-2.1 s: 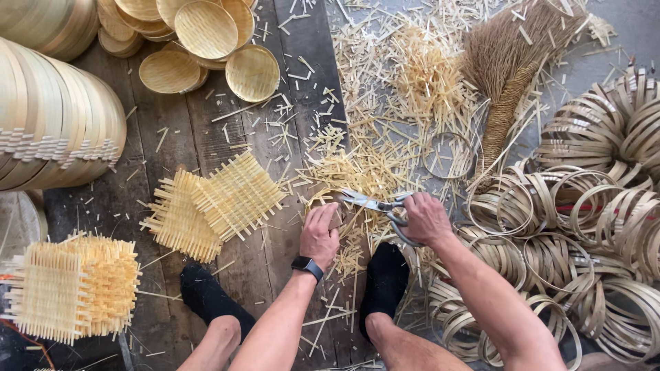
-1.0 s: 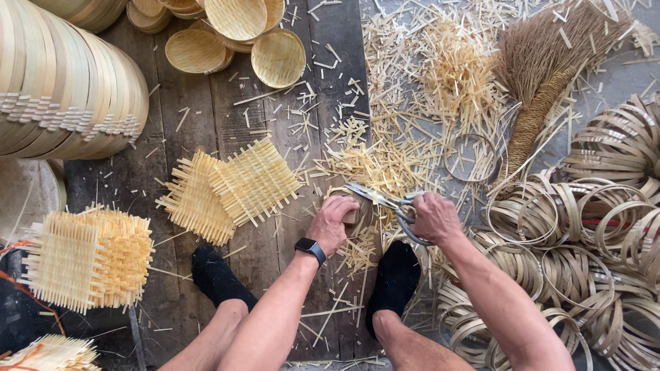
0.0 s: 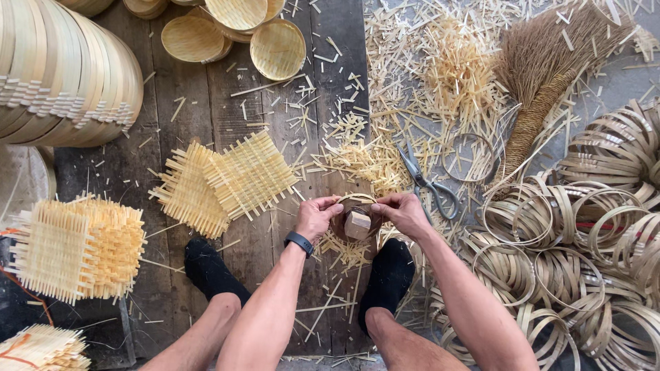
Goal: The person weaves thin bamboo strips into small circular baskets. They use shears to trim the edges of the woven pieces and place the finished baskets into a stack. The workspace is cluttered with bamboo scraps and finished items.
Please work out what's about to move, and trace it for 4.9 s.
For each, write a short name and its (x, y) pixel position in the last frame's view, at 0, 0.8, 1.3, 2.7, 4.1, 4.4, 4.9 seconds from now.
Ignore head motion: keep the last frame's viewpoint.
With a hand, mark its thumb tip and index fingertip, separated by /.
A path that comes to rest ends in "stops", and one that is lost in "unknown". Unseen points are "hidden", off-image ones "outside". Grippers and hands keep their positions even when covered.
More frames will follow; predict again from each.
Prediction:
round wooden mold with block handle: (356, 221) (346, 207) (363, 221) (333, 212) hidden hidden hidden
woven bamboo mat piece: (251, 175) (251, 175) (251, 175) (255, 171) (341, 203) (342, 217) (342, 217)
thin bamboo hoop: (467, 158) (467, 158) (467, 158) (467, 158) (467, 158) (473, 157) (418, 270)
left hand: (341, 206)/(341, 198) (332, 222)/(335, 218) (342, 208)/(345, 201) (239, 191)/(221, 193) (304, 209)/(281, 196) (287, 202)/(272, 192) (396, 230)/(399, 221)
right hand: (373, 207)/(375, 205) (366, 218)/(368, 223) (358, 220)/(367, 219) (354, 220)/(349, 223) (448, 179)/(453, 173) (463, 182)/(466, 172) (419, 229)/(416, 211)

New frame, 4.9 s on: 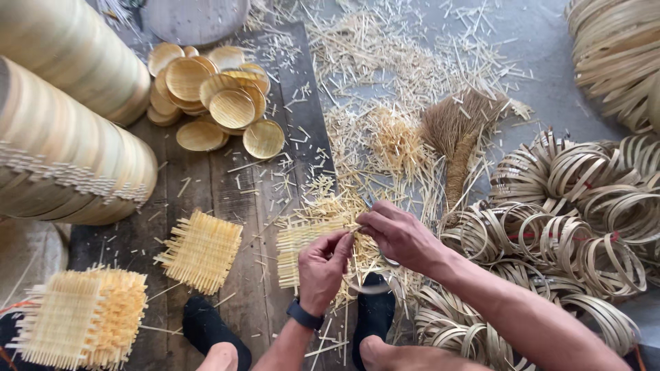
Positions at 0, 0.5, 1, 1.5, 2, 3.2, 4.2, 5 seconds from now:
woven bamboo mat piece: (306, 250) (306, 250) (306, 250) (306, 250) (306, 250) (306, 250) (309, 247) (311, 231)
thin bamboo hoop: (367, 262) (349, 303) (319, 261) (317, 259) (316, 257) (321, 247) (319, 250) (319, 240)
left hand: (349, 238)/(352, 234) (288, 237)/(300, 279) (268, 241)/(298, 245) (282, 231)/(287, 242) (286, 232)/(281, 248) (298, 248)/(293, 246) (296, 244)/(293, 248) (317, 218)/(315, 224)
right hand: (362, 230)/(358, 218) (320, 273)/(323, 268) (320, 247)/(325, 229) (347, 219)/(331, 238) (330, 229)/(347, 251) (341, 239)/(342, 235) (339, 244)/(342, 239) (332, 237)/(333, 246)

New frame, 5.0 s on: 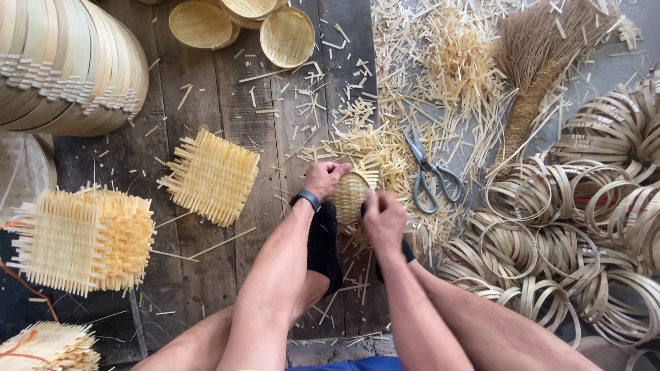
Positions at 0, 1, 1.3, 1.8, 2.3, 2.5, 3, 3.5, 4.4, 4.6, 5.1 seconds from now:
metal shears: (426, 167) (426, 167) (431, 170) (436, 206) (398, 199) (401, 192) (397, 191) (396, 189) (387, 187) (402, 192) (402, 192)
round wooden mold with block handle: hidden (336, 181) (357, 196) (353, 185) (356, 191) (358, 191) (363, 196) stops
woven bamboo mat piece: (351, 192) (346, 189) (367, 195) (360, 180) (361, 184) (363, 186) (369, 192) stops
left hand: (349, 166)/(345, 171) (346, 202)/(352, 198) (348, 219)/(351, 192) (357, 195)/(349, 172) (366, 198)/(350, 180) (366, 201)/(355, 179) (352, 208)/(370, 184) (367, 207)/(359, 185) (361, 210)/(361, 186) (353, 212)/(362, 188) (365, 213)/(365, 189)
right hand: (367, 194)/(366, 203) (480, 197)/(485, 196) (433, 205)/(452, 189) (427, 223)/(444, 226) (420, 212)/(427, 211) (413, 208)/(430, 197) (418, 201)/(427, 193) (417, 197)/(426, 194) (407, 200)/(420, 189) (422, 198)/(432, 195) (419, 198)/(429, 193)

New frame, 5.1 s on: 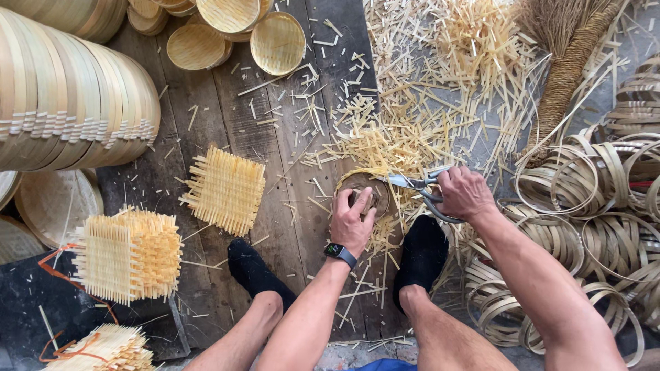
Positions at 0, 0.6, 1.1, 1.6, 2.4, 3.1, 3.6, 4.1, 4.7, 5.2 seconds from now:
metal shears: (417, 183) (402, 187) (409, 185) (400, 184) (443, 152) stops
round wooden mold with block handle: (364, 198) (372, 203) (368, 205) (368, 204) (367, 205) (368, 203) (365, 206) (368, 218) (364, 216) (387, 213)
woven bamboo mat piece: (364, 195) (372, 202) (368, 203) (368, 203) (369, 200) (368, 203) (365, 206) (363, 201) (361, 200) (267, 97)
left hand: (373, 211)/(369, 188) (359, 216)/(379, 207) (359, 216)/(373, 214) (360, 217)/(373, 216) (356, 192)/(355, 180) (338, 193)/(345, 190) (348, 220)/(354, 218) (362, 196)/(362, 189) (350, 206)/(353, 196) (235, 131)/(255, 121)
right hand: (437, 188)/(449, 181) (412, 197)/(436, 175) (445, 186)/(453, 187) (424, 191)/(435, 183) (386, 193)/(389, 189) (391, 209)/(392, 208) (388, 211)/(393, 211) (361, 232)/(371, 208) (365, 218)/(371, 210) (397, 211)/(392, 212)

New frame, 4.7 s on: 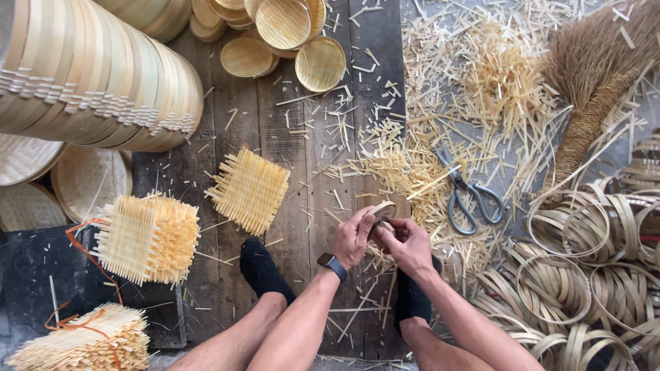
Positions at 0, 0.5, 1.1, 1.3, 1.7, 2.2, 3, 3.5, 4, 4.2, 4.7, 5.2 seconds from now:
round wooden mold with block handle: (381, 229) (402, 230) (366, 221) (368, 218) (367, 216) hidden hidden hidden hidden hidden hidden hidden
woven bamboo mat piece: (379, 213) (307, 105) hidden hidden hidden hidden hidden hidden hidden hidden hidden hidden
woven bamboo mat piece: (250, 191) (250, 191) (250, 191) (250, 191) (245, 188) (373, 217) (367, 211) (379, 217) stops
thin bamboo hoop: hidden hidden hidden hidden hidden hidden hidden hidden (588, 222) (584, 221) outside (522, 256)
left hand: (370, 217)/(372, 208) (272, 132)/(292, 126) (350, 213)/(340, 205) (282, 206)/(257, 185) (232, 196)/(231, 192) (366, 253)/(360, 230) (344, 222)/(337, 211) (332, 213)/(324, 203) (325, 211)/(320, 204) (323, 208)/(318, 201) (323, 200)/(320, 193) (469, 285)/(480, 261)
right hand: (381, 231)/(387, 225) (413, 228)/(407, 229) (386, 224)/(382, 219) (387, 226)/(383, 224) (394, 225)/(390, 224) (399, 218)/(400, 212) (393, 213)/(396, 210) (618, 233)/(631, 235) (549, 210)/(548, 223) (544, 217)/(548, 230) (624, 265)/(637, 268) (495, 276)/(489, 272)

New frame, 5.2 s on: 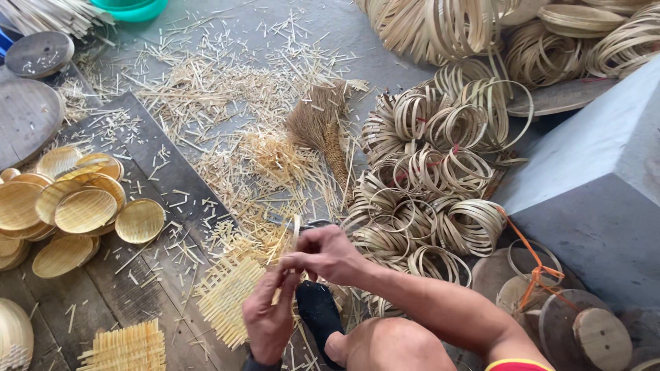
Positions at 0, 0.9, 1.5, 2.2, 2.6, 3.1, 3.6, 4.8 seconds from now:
thin bamboo hoop: (298, 242) (268, 313) (262, 330) (231, 304) (235, 303) (232, 305) (236, 308) (253, 299)
left hand: (290, 280)/(287, 262) (188, 288)/(230, 298) (175, 295)/(214, 317) (195, 293)/(201, 305) (200, 292)/(205, 303) (185, 298)/(195, 315) (198, 297)/(202, 313) (234, 311)/(226, 310)
right hand: (288, 261)/(292, 263) (227, 310)/(224, 299) (218, 325)/(214, 311) (232, 259)/(244, 279) (236, 258)/(253, 276) (233, 269)/(257, 277) (237, 265)/(251, 284) (266, 279)/(267, 273)

